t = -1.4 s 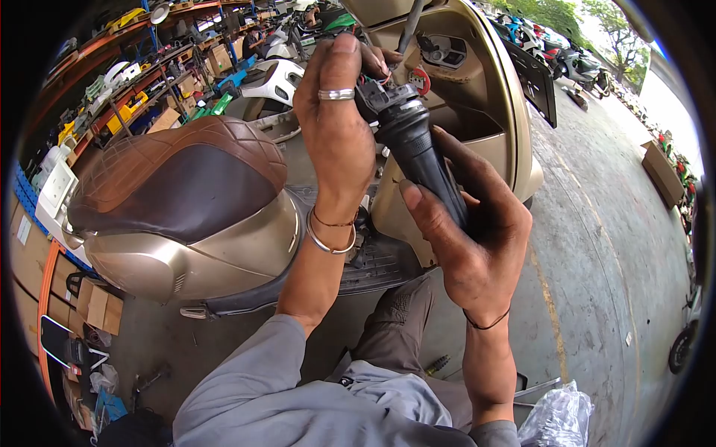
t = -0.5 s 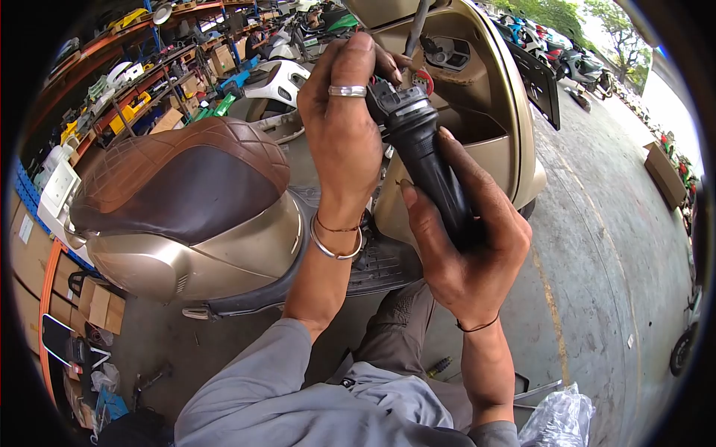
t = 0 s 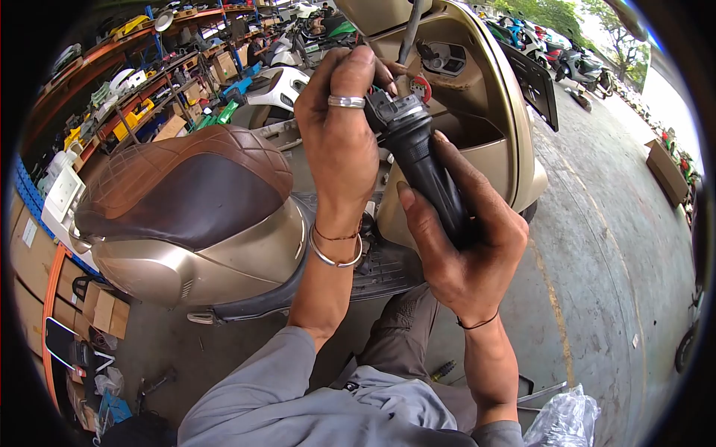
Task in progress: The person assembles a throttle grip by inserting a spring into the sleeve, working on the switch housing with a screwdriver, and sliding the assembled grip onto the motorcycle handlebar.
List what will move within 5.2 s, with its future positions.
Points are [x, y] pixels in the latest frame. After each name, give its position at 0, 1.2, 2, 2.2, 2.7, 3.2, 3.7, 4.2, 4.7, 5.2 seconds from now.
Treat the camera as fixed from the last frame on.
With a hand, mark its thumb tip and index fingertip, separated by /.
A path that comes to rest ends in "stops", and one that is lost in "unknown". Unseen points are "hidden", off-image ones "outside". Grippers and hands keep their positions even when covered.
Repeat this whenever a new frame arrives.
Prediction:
black throttle grip with switch housing: [415, 151] [412, 154] [433, 154] [431, 155] [438, 157] [434, 161] [442, 165] [432, 160] [419, 174] [393, 162]
left hand: [353, 55]/[383, 78] [347, 56]/[376, 79] [362, 53]/[401, 80] [365, 54]/[398, 89] [368, 62]/[393, 89] [354, 64]/[384, 90] [367, 70]/[398, 97] [361, 66]/[386, 97] [333, 84]/[365, 106] [393, 166]/[346, 86]
right hand: [416, 199]/[438, 140] [409, 199]/[435, 141] [428, 200]/[455, 140] [425, 202]/[451, 142] [431, 201]/[456, 140] [440, 208]/[453, 153] [495, 200]/[478, 156] [437, 214]/[468, 150] [437, 208]/[451, 124] [392, 154]/[388, 102]

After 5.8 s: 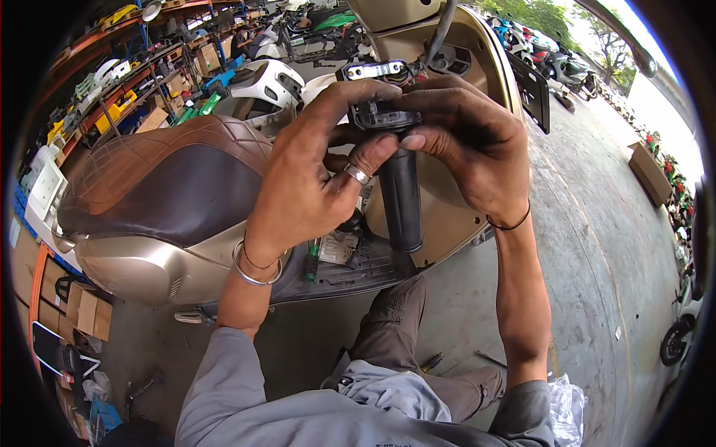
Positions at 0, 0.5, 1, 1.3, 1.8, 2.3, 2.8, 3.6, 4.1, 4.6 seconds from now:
black throttle grip with switch housing: [394, 153] [375, 146] [403, 138] [415, 145] [417, 130] [430, 142] [415, 148] [385, 113] [358, 114] [380, 110]
left hand: [396, 143]/[387, 92] [349, 135]/[339, 88] [382, 96]/[368, 75] [412, 129]/[394, 102] [400, 129]/[381, 94] [364, 63]/[428, 49] [343, 77]/[404, 59] [374, 93]/[418, 45] [259, 72]/[334, 15] [295, 53]/[365, 33]
right hand: [405, 140]/[400, 103] [392, 131]/[409, 72] [408, 181]/[421, 138] [410, 185]/[430, 130] [413, 173]/[421, 131] [438, 179]/[434, 141] [452, 183]/[482, 133] [399, 156]/[392, 118] [414, 158]/[396, 148] [438, 167]/[424, 138]

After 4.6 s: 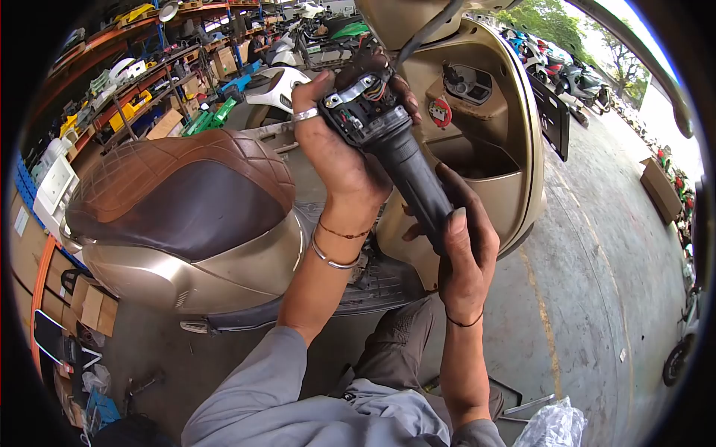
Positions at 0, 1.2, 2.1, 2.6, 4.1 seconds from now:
black throttle grip with switch housing: [395, 149] [502, 187] hidden hidden outside
left hand: [305, 79]/[381, 58] [420, 67]/[462, 80] unknown
right hand: [454, 215]/[440, 175] [502, 243]/[510, 192] unknown

